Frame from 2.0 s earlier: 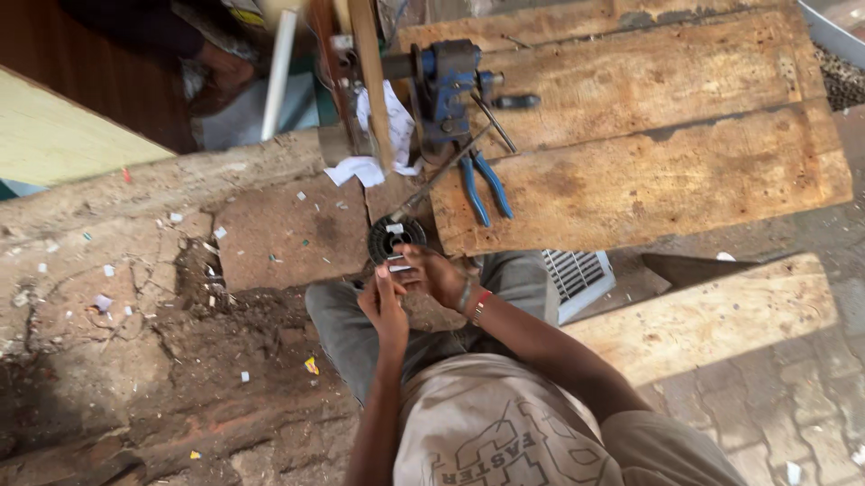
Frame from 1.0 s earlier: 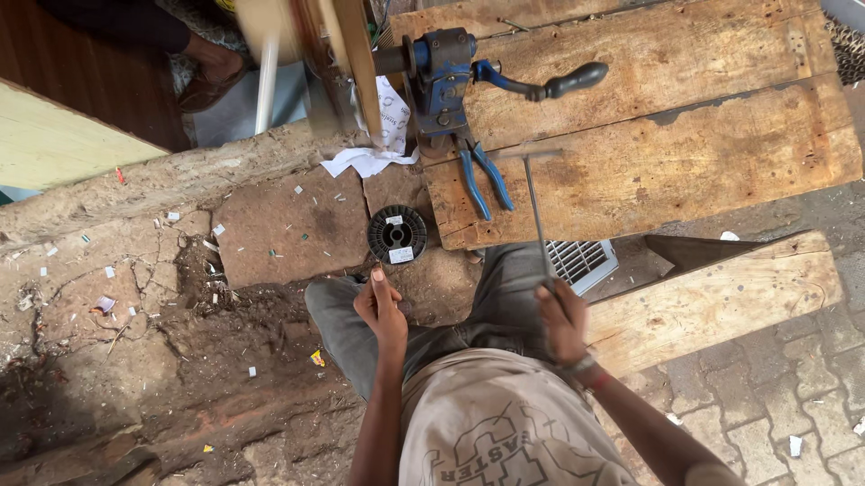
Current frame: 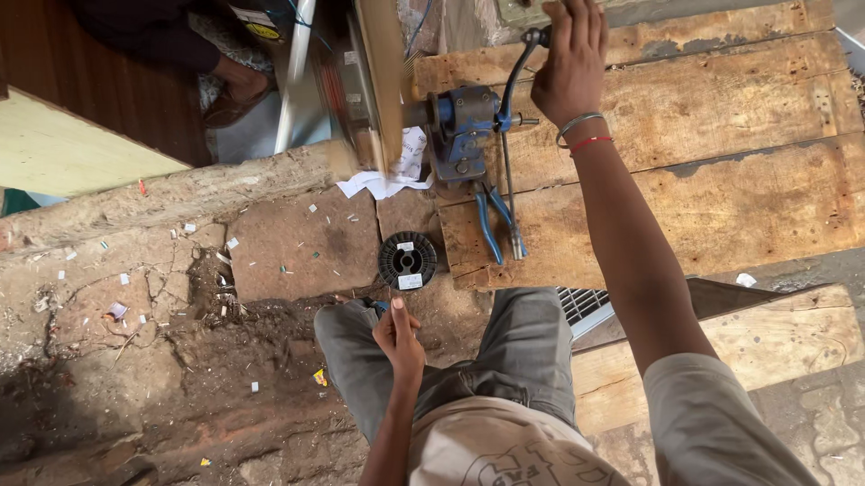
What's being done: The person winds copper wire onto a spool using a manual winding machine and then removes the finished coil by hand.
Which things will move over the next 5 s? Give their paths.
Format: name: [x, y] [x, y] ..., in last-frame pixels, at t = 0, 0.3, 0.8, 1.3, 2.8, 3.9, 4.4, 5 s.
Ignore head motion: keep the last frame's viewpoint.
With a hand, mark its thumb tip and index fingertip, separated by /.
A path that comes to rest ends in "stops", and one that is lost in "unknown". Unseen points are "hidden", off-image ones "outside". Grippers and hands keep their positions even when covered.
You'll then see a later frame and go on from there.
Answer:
blue crank handle with black grip: [534, 40] [518, 48] [518, 134] [529, 208] [550, 157] [563, 185] stops
wooden winding spool with copper coil: [368, 88] [366, 115] [377, 120] [367, 127] [356, 155] [336, 194] stops
thin copper wire strand: [397, 300] [395, 297] [401, 302] [395, 302] [365, 196] [415, 336] [399, 363] [402, 371]
left hand: [395, 304]/[410, 329] [395, 301]/[409, 327] [400, 305]/[412, 328] [394, 308]/[407, 327] [366, 208]/[379, 214] [416, 331]/[425, 326] [418, 359]/[415, 360] [386, 377]/[393, 367]
right hand: [559, 64]/[551, 12] [517, 80]/[520, 32] [515, 142]/[523, 110] [540, 204]/[541, 190] [567, 151]/[565, 138] [398, 327]/[382, 308] [408, 405]/[382, 360] [413, 413]/[400, 354]

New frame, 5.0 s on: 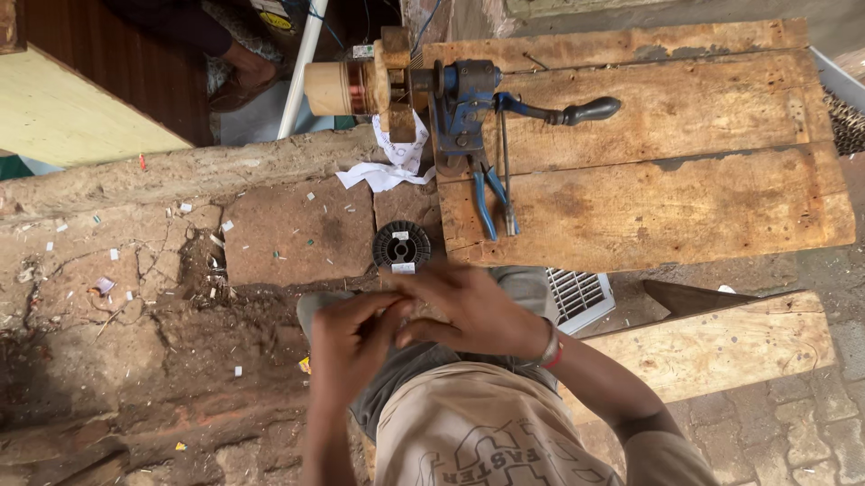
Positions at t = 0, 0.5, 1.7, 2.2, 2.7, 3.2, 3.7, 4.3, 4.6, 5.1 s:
thin copper wire strand: [406, 302] [315, 290] [432, 246] [436, 252] [432, 276] [435, 267] [429, 261] [412, 244] [424, 232] [420, 237]
left hand: [388, 313]/[396, 303] [307, 297]/[318, 290] [376, 248]/[412, 243] [405, 259]/[419, 245] [402, 283]/[405, 271] [421, 270]/[420, 255] [413, 258]/[417, 249] [410, 251]/[411, 240] [403, 250]/[405, 239] [401, 247]/[409, 238]
right hand: [416, 336]/[406, 280] [545, 214]/[545, 203] [466, 240]/[460, 241] [463, 255]/[460, 260] [462, 270]/[458, 269] [444, 273]/[441, 271] [427, 270]/[431, 260] [432, 244]/[416, 238] [445, 225]/[442, 228] [437, 238]/[442, 243]

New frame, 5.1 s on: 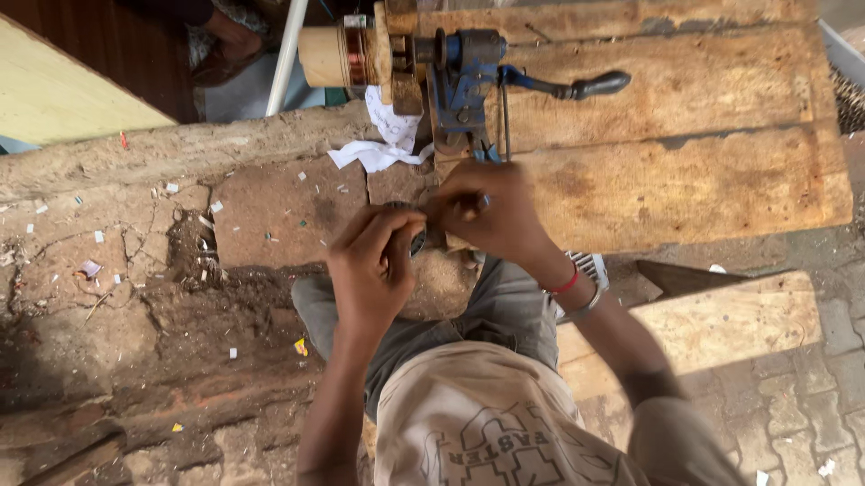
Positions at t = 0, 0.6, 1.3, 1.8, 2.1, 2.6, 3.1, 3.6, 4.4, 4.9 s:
blue crank handle with black grip: [572, 89] [572, 89] [572, 89] [563, 80] [561, 53] [554, 28] [545, 11] outside [522, 88] [528, 140]
wooden winding spool with copper coil: [365, 57] [365, 57] [365, 57] [372, 57] [374, 24] [387, 37] [393, 64] [384, 48] [383, 68] [384, 67]
thin copper wire strand: [426, 213] [440, 229] [407, 234] [403, 143] [377, 199] [389, 215] [388, 201] [392, 213] [395, 215] [391, 220]
left hand: [406, 223]/[415, 214] [416, 231]/[422, 222] [393, 237]/[396, 226] [399, 149]/[407, 145] [372, 201]/[389, 207] [386, 214]/[410, 234] [388, 202]/[404, 227] [390, 214]/[407, 242] [392, 219]/[405, 250] [389, 222]/[404, 251]
right hand: [443, 214]/[448, 219] [449, 225]/[459, 228] [487, 246]/[495, 239] [582, 48]/[577, 71] [589, 17]/[585, 43] outside/[584, 15] outside outside [517, 94]/[517, 84] [529, 149]/[534, 140]

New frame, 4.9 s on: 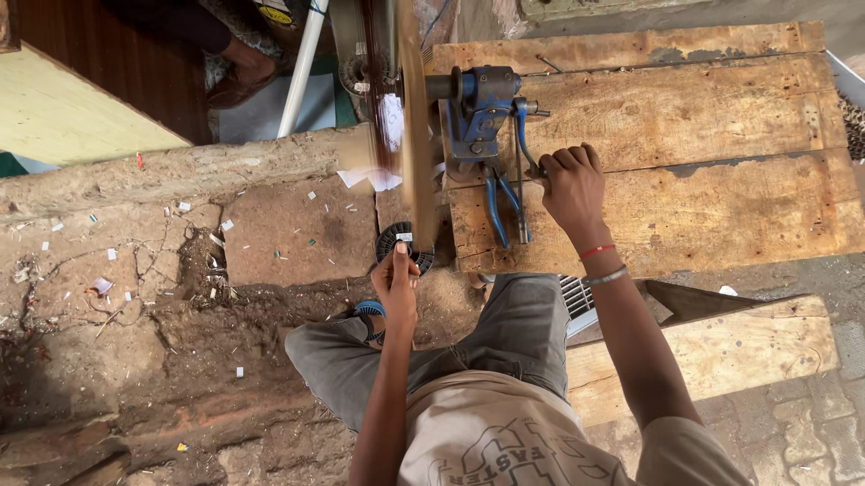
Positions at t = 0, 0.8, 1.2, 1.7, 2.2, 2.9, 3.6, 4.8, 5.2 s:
blue crank handle with black grip: [538, 167] [569, 54] [537, 38] [527, 140] [572, 138] [532, 51] [555, 166] [529, 157] [567, 130]
wooden winding spool with copper coil: [396, 97] [397, 75] [398, 91] [390, 92] [396, 93] [393, 85] [396, 87] [390, 73] [396, 80]
left hand: [398, 247]/[413, 276] [400, 255]/[412, 285] [400, 248]/[414, 278] [400, 248]/[412, 280] [398, 256]/[409, 288] [402, 252]/[412, 283] [399, 257]/[410, 287] stops
right hand: [538, 174]/[543, 166] [591, 47]/[583, 34] [547, 38]/[540, 24] [532, 145]/[528, 138] [586, 137]/[579, 131] [537, 50]/[539, 40] [565, 171]/[563, 157] [530, 159]/[533, 150] [580, 128]/[579, 117]

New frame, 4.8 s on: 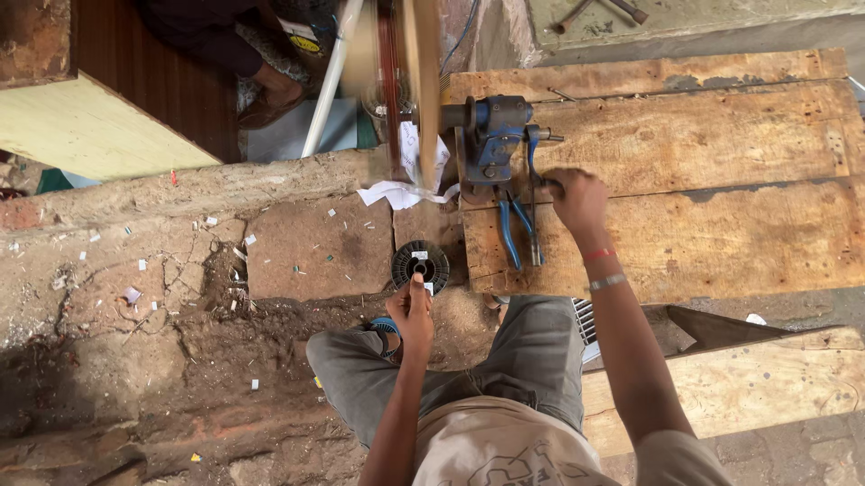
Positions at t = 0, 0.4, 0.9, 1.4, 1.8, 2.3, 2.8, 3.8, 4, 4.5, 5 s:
blue crank handle with black grip: [542, 181] [578, 157] [555, 53] [540, 167] [576, 162] [556, 52] [539, 172] [543, 83] [546, 126] [544, 183] [558, 181]
thin copper wire strand: [418, 274] [417, 275] [421, 271] [421, 271] [417, 279] [420, 276] [417, 273] [419, 255] [417, 239] [410, 223] hidden
left hand: [415, 278]/[422, 308] [415, 280]/[420, 311] [419, 275]/[422, 306] [419, 274]/[421, 306] [416, 283]/[418, 313] [418, 278]/[419, 310] [415, 279]/[416, 311] [418, 260]/[419, 294] [417, 241]/[415, 276] [407, 225]/[412, 253] [395, 92]/[394, 24]
right hand: [543, 183]/[547, 174] [591, 154]/[589, 145] [570, 57]/[569, 41] [552, 172]/[546, 161] [592, 161]/[590, 152] [570, 54]/[566, 39] [551, 176]/[540, 170] [549, 81]/[547, 75] [548, 128]/[538, 122] [541, 183]/[543, 176] [462, 42]/[447, 39]

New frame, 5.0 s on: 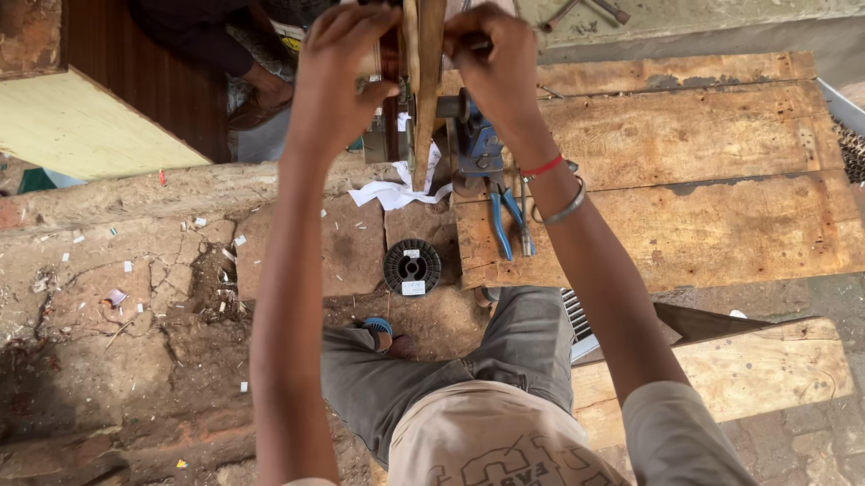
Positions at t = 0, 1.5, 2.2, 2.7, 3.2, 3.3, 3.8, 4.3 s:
blue crank handle with black grip: [547, 167] [538, 167] [553, 81] [535, 115] [547, 182] [558, 172] [556, 57] [534, 143]
wooden winding spool with copper coil: [409, 78] [401, 107] [411, 111] [409, 104] [407, 97] [404, 109] [411, 113] [404, 100]
thin copper wire strand: hidden [409, 273] [417, 278] [422, 273] [420, 278] [418, 279] [412, 273] [407, 239]
left hand: [392, 82]/[392, 16] [409, 276]/[429, 295] [416, 281]/[426, 309] [420, 275]/[428, 304] [415, 280]/[424, 310] [414, 282]/[424, 311] [410, 273]/[419, 303] [405, 240]/[407, 274]
right hand: [456, 35]/[442, 32] [522, 149]/[534, 171] [580, 9]/[576, 32] [530, 114]/[530, 99] [553, 184]/[549, 178] [566, 168]/[565, 166] [570, 53]/[567, 38] [527, 138]/[527, 134]

